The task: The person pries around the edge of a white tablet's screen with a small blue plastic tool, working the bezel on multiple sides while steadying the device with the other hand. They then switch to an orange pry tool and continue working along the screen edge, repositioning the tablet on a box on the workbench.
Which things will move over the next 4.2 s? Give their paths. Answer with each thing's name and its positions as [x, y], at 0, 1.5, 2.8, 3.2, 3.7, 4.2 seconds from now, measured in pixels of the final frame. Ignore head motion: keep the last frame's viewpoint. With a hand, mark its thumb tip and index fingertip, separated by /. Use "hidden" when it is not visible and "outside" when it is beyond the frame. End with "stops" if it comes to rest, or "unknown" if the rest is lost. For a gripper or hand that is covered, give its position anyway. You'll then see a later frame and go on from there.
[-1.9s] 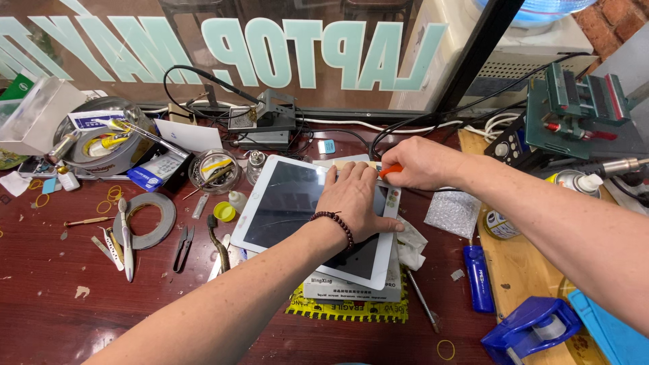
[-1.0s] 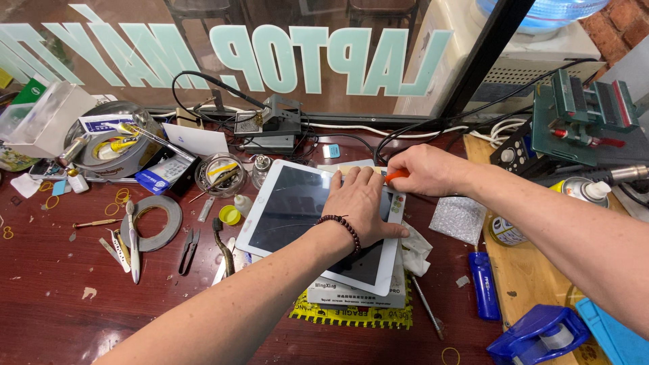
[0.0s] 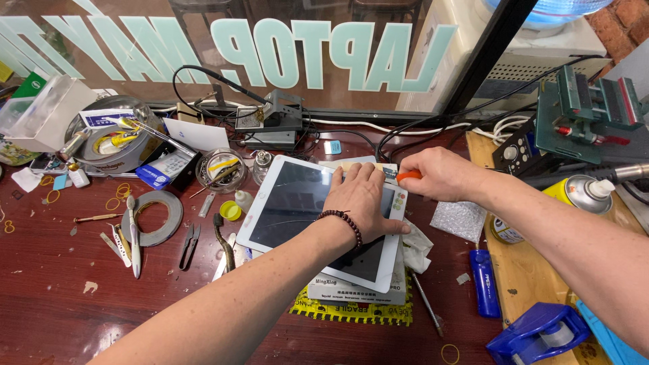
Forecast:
orange plastic pry card: [408, 176] [298, 131] [407, 177] stops
left hand: [406, 235]/[378, 180] [390, 232]/[380, 180] [401, 234]/[373, 186] stops
right hand: [407, 184]/[407, 185] [297, 129]/[292, 122] [407, 179]/[405, 173] [405, 182]/[404, 178] stops

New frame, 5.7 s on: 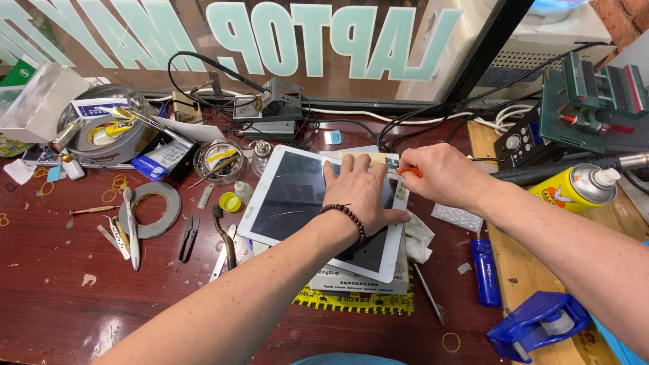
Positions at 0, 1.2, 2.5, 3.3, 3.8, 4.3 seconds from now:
right hand: [406, 176]/[407, 172] [407, 180]/[408, 171] [399, 172]/[398, 169] [410, 174]/[411, 172] [410, 177]/[416, 182] [413, 180]/[418, 185]

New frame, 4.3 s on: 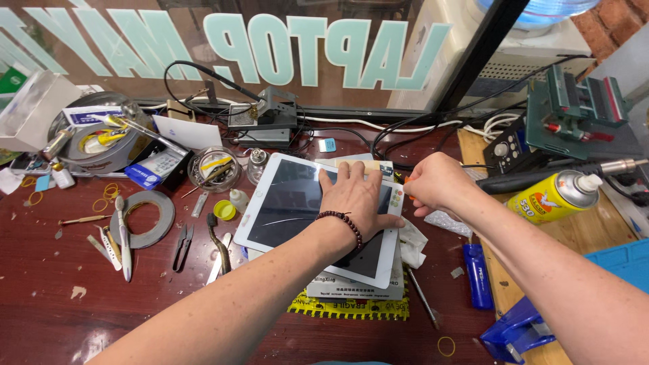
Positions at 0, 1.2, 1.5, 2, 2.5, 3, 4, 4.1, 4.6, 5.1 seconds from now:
orange plastic pry card: [409, 190] [409, 207] [409, 212] [409, 216] [412, 213] [411, 236] [408, 249] [410, 253] [410, 248] [409, 261]
left hand: [401, 229]/[373, 182] [367, 288]/[389, 191] stops
right hand: [407, 187]/[412, 192] [406, 208]/[410, 214] [407, 212]/[412, 220] [404, 220]/[407, 228] [405, 209]/[409, 216] [402, 230]/[408, 238] [400, 246]/[403, 255] [400, 249]/[403, 257] [400, 242]/[404, 250] [397, 251]/[403, 262]

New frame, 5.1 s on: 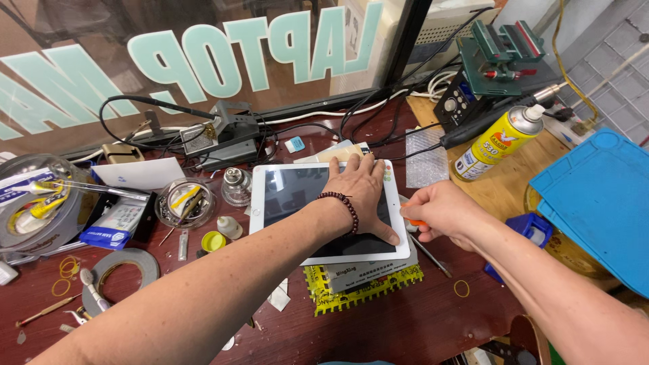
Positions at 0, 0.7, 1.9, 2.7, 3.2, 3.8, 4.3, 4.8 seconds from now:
white tablet with cracked screen: [328, 210] [328, 211] [326, 196] [322, 193] [329, 189] stops
orange plastic pry card: [413, 216] [414, 219] [419, 185] [404, 170] [399, 160] [398, 160] [402, 163] [408, 173]
left hand: [391, 251]/[376, 161] [265, 189]/[268, 199] [253, 187]/[271, 189] [268, 190]/[273, 194] [326, 204]/[296, 163] [403, 219]/[390, 161] stops
right hand: [399, 212]/[407, 219] [401, 209]/[406, 218] [406, 205]/[398, 203] [413, 162]/[412, 156] [392, 167]/[396, 169] [397, 165]/[401, 173] [400, 169]/[398, 176] [405, 179]/[409, 187]

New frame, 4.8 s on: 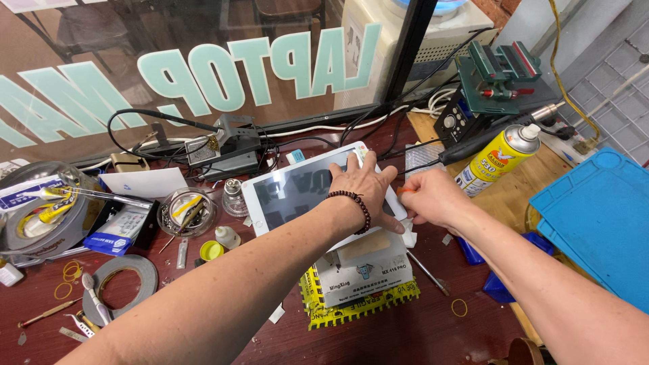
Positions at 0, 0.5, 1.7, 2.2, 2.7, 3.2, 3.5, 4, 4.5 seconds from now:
orange plastic pry card: [405, 191] [402, 195] [404, 193] [410, 205] [404, 196] [408, 200] [416, 202] [415, 207] hidden
left hand: [398, 239]/[390, 181] [394, 242]/[391, 185] [385, 242]/[392, 183] [385, 242]/[391, 182] [386, 243]/[380, 182] [387, 244]/[387, 186] [387, 241]/[392, 191] [294, 173]/[270, 145] [261, 206]/[277, 210]
right hand: [401, 197]/[405, 204] [400, 200]/[402, 205] [397, 196]/[401, 204] [394, 193]/[395, 200] [392, 189]/[390, 194] [396, 191]/[397, 198] [407, 206]/[405, 206] [405, 210]/[403, 211] [398, 226]/[397, 235]

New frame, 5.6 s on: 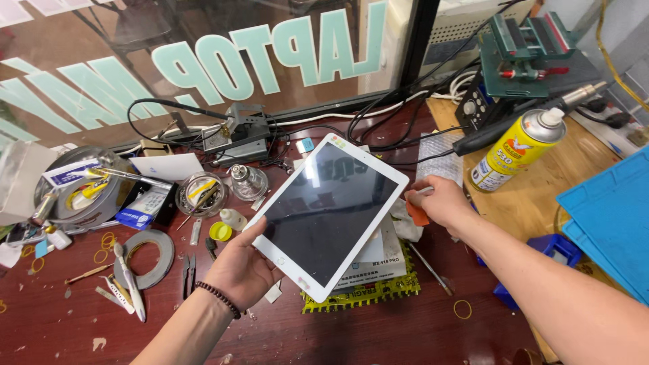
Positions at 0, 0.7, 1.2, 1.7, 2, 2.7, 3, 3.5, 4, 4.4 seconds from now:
white tablet with cracked screen: [329, 215] [326, 208] [320, 213] [316, 213] stops
orange plastic pry card: [417, 211] [405, 194] [405, 194] hidden hidden hidden hidden hidden hidden hidden
small blue pry pick: hidden [364, 141] [328, 106] [239, 156] [236, 146] [260, 155] [264, 161] [253, 139] [243, 160] [234, 148]
left hand: [262, 219]/[283, 220] [266, 217]/[275, 217] [258, 197]/[286, 211] [263, 203]/[282, 220] [259, 201]/[279, 217] [237, 147]/[249, 167] [255, 157]/[258, 161] [263, 200]/[260, 205] [254, 197]/[266, 212] [269, 193]/[281, 209]
right hand: [407, 196]/[408, 193] [365, 143]/[370, 134] [329, 110]/[332, 109] [242, 159]/[247, 153] [240, 146]/[244, 146] [265, 154]/[270, 156] [265, 160]/[270, 163] [258, 144]/[262, 142] [247, 162]/[250, 156] [236, 148]/[240, 147]

